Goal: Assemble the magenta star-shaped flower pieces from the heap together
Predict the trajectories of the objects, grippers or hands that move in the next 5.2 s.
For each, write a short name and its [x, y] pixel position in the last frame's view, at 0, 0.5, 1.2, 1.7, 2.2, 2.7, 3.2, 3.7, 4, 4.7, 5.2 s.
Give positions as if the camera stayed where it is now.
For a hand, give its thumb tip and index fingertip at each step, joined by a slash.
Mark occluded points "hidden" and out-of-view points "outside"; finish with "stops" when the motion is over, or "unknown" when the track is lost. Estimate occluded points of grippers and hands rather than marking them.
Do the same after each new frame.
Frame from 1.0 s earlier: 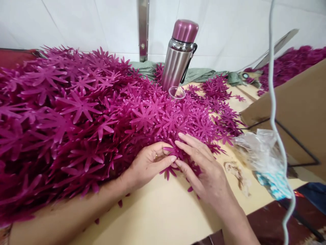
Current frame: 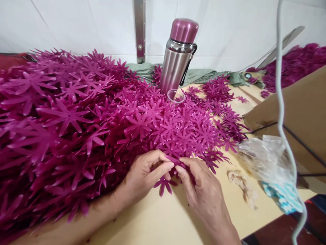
layered magenta flower: [177, 163] [178, 165] [181, 174] [179, 172] [191, 172] [185, 175] [182, 182] [206, 186] [214, 176] [182, 174] [184, 169]
left hand: [173, 163]/[171, 168] [174, 162]/[171, 152] [175, 172]/[167, 154] [176, 169]/[168, 153] [174, 163]/[174, 160] [179, 170]/[172, 173] [182, 176]/[165, 164] [175, 173]/[174, 175] outside/[194, 236] [180, 171]/[176, 180] [180, 168]/[178, 169]
right hand: [179, 165]/[176, 165] [177, 166]/[177, 168] [170, 178]/[174, 156] [171, 175]/[169, 159] [188, 170]/[184, 174] [175, 174]/[179, 153] [169, 184]/[168, 170] [195, 172]/[192, 185] [206, 164]/[201, 165] [171, 175]/[184, 150] [182, 168]/[184, 163]

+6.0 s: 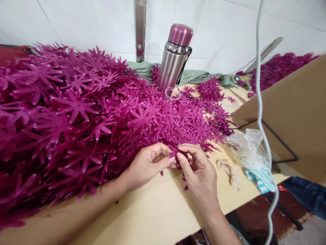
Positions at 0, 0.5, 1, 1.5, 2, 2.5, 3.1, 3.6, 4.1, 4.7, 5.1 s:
left hand: [179, 159]/[173, 158] [175, 157]/[174, 158] [172, 157]/[170, 158] [170, 158]/[167, 159] [171, 156]/[168, 159] [169, 157]/[169, 159] [169, 158]/[168, 160] [173, 156]/[170, 152] [175, 156]/[170, 154] [174, 153]/[172, 151] [174, 157]/[172, 153]
right hand: [179, 154]/[178, 152] [182, 153]/[180, 160] [182, 155]/[180, 162] [178, 155]/[178, 161] [177, 155]/[174, 154] [175, 156]/[171, 155] [174, 158]/[171, 159] [178, 152]/[186, 141] [181, 154]/[191, 141] [180, 152]/[182, 147] [178, 155]/[177, 153]

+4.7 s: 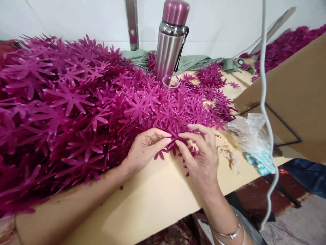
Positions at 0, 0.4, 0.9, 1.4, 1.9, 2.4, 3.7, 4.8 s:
layered magenta flower: [174, 137] [174, 142] [176, 145] [174, 143] [177, 139] hidden hidden hidden
left hand: [173, 140]/[171, 139] [173, 144]/[172, 141] [173, 145]/[175, 141] [174, 145]/[173, 143] [168, 134]/[166, 136] [165, 129]/[161, 132] [172, 141]/[172, 133] [167, 135]/[165, 138]
right hand: [179, 139]/[181, 135] [177, 143]/[176, 140] [179, 143]/[177, 144] [176, 144]/[176, 143] [189, 139]/[191, 138] [209, 129]/[204, 131] [180, 140]/[183, 146] [200, 94]/[200, 87]

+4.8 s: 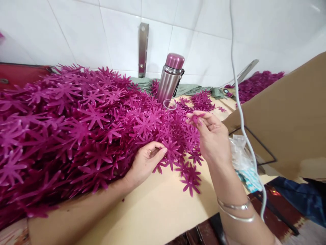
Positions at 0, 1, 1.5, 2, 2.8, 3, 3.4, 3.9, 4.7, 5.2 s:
stack of magenta star-shaped petals: [196, 119] [171, 128] [167, 136] [162, 139] [163, 141] [163, 141] [162, 140] [162, 139] [163, 141] [161, 139]
magenta star-shaped flower piece: hidden hidden hidden hidden hidden hidden hidden hidden [193, 119] [166, 133]
left hand: [167, 149]/[165, 153] [161, 141]/[162, 140] [159, 140]/[161, 139] [164, 143]/[161, 144] [162, 141]/[159, 144] stops
right hand: [193, 119]/[193, 113] [173, 124]/[174, 121] [164, 131]/[171, 138] [157, 142]/[163, 141] [178, 122]/[179, 117] [183, 119]/[181, 117] [178, 125]/[176, 116] [167, 131]/[164, 136] [190, 117]/[190, 118] [163, 136]/[166, 138]

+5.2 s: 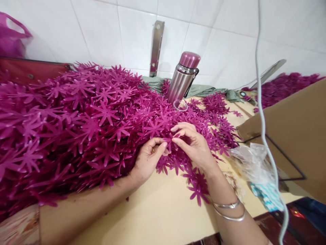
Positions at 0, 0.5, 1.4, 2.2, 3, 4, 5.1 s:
stack of magenta star-shaped petals: [170, 141] [173, 142] [172, 143] [172, 142] [172, 144] [179, 147] [191, 172]
left hand: [170, 143]/[167, 144] [171, 144]/[168, 142] [171, 144]/[168, 143] [171, 144]/[168, 142] [169, 144]/[167, 146] [173, 153]/[169, 138] [184, 179]/[185, 158]
right hand: [172, 139]/[175, 141] [178, 133]/[178, 143] [175, 139]/[173, 131] [173, 139]/[177, 147] [196, 124]/[198, 119] [194, 125]/[195, 119] [192, 175]/[197, 162]

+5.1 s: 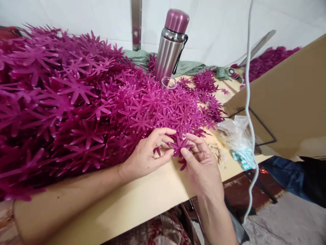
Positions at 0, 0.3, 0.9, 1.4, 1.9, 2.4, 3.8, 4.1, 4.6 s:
stack of magenta star-shaped petals: [180, 146] [175, 144] [178, 147] [171, 138] [173, 142] [177, 146] [168, 137] [175, 138] [173, 142]
left hand: [173, 152]/[174, 133] [174, 150]/[173, 132] [173, 148]/[172, 138] [165, 137]/[167, 129] [169, 140]/[169, 132] [175, 152]/[173, 145] [166, 136]/[165, 133] [171, 140]/[173, 137] [171, 139]/[169, 141]
right hand: [181, 148]/[186, 136] [179, 145]/[182, 142] [189, 144]/[186, 146] [202, 136]/[209, 134] [172, 148]/[178, 136] [177, 147]/[177, 147] [185, 135]/[193, 124] [177, 138]/[184, 129] [178, 138]/[178, 139]

